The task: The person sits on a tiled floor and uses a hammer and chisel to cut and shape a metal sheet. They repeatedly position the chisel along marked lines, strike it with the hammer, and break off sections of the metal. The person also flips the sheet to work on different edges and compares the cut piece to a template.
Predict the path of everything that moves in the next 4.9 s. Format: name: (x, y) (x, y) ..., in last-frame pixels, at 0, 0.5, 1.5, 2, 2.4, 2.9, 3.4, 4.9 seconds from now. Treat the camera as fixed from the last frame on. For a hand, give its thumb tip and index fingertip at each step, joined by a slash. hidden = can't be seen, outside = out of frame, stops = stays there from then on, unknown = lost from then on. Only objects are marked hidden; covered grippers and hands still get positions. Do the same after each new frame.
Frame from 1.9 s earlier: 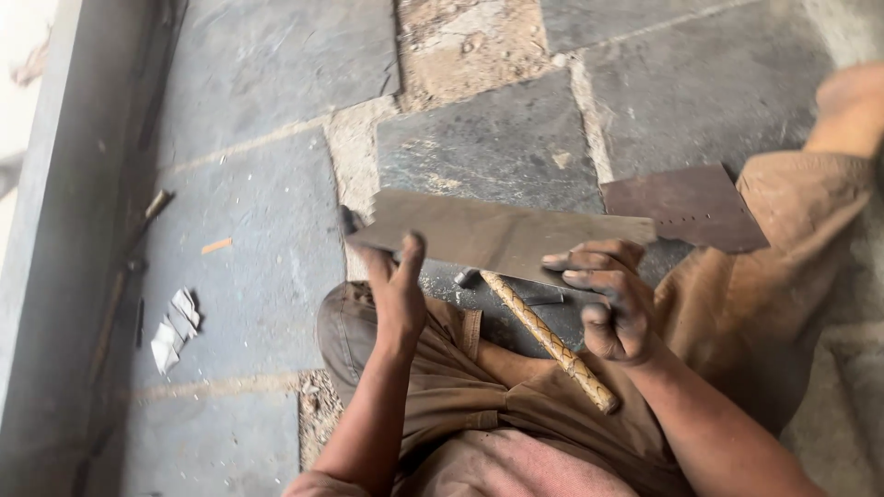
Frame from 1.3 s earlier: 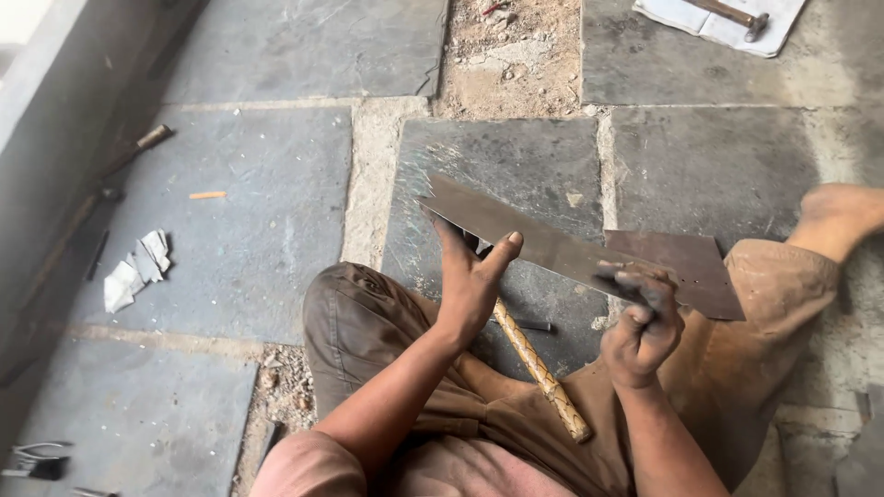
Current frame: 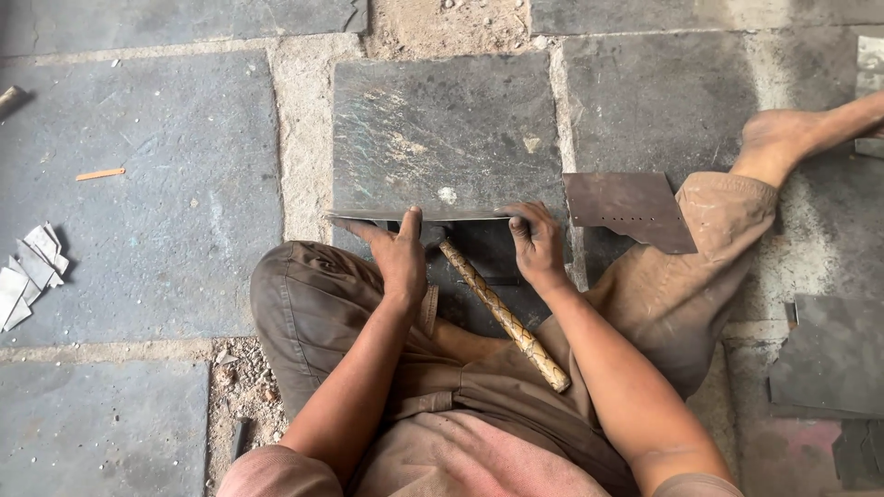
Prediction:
grey metal sheet with stepped edges: (431, 215) (429, 190) (434, 158) (432, 163) (436, 139) (447, 155) (446, 158) (493, 156)
left hand: (415, 206)/(336, 216) (402, 182)/(334, 177) (414, 189)/(381, 168) (427, 209)/(379, 181) (388, 148)/(328, 133) (382, 130)/(373, 143) (380, 133)/(369, 147) (381, 144)/(395, 156)
right hand: (510, 217)/(502, 211) (541, 192)/(551, 189) (528, 214)/(541, 211) (502, 202)/(524, 195) (510, 192)/(523, 168) (547, 181)/(552, 188) (527, 197)/(545, 195) (574, 171)/(582, 170)

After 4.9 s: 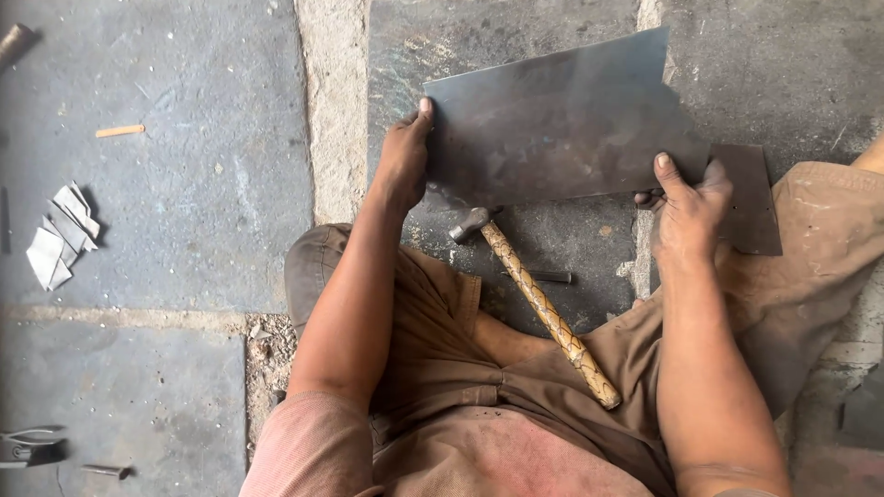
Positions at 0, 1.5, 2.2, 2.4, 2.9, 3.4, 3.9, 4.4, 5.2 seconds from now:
grey metal sheet with stepped edges: (559, 124) (495, 129) (447, 132) stops
brown template plate with holes: (743, 200) (743, 200) (707, 128) (521, 140) (521, 140) (521, 140) (521, 140) (521, 140) (510, 134)
hammer with patterned yellow handle: (543, 306) (543, 306) (543, 306) (543, 306) (541, 296) (642, 253) (678, 271) (653, 326) (653, 326)
left hand: (426, 105)/(440, 116) (486, 174)/(467, 130) (461, 172)/(436, 139) (453, 170)/(434, 129) (447, 171)/(435, 121) (535, 241)/(521, 218) (555, 252)/(564, 238) (505, 256)/(513, 233) (459, 187)/(471, 144)
right hand: (663, 153)/(671, 150) (742, 214)/(800, 205) (711, 180)/(728, 177) (584, 200)/(599, 176) (509, 280)/(521, 221) (615, 239)/(626, 200) (651, 246)/(673, 229) (575, 232)/(597, 197) (577, 210)/(589, 189)

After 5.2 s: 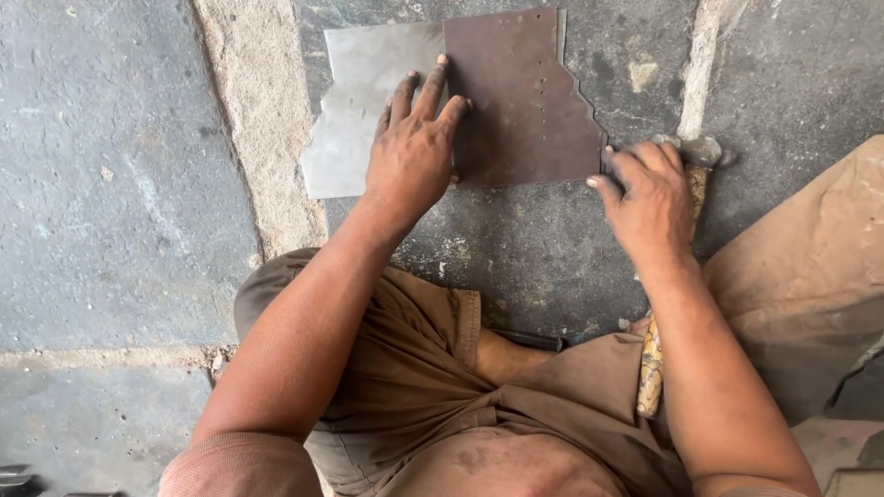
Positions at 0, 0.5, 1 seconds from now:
right hand: (593, 184)/(610, 157) (601, 185)/(604, 167) (600, 187)/(605, 177)

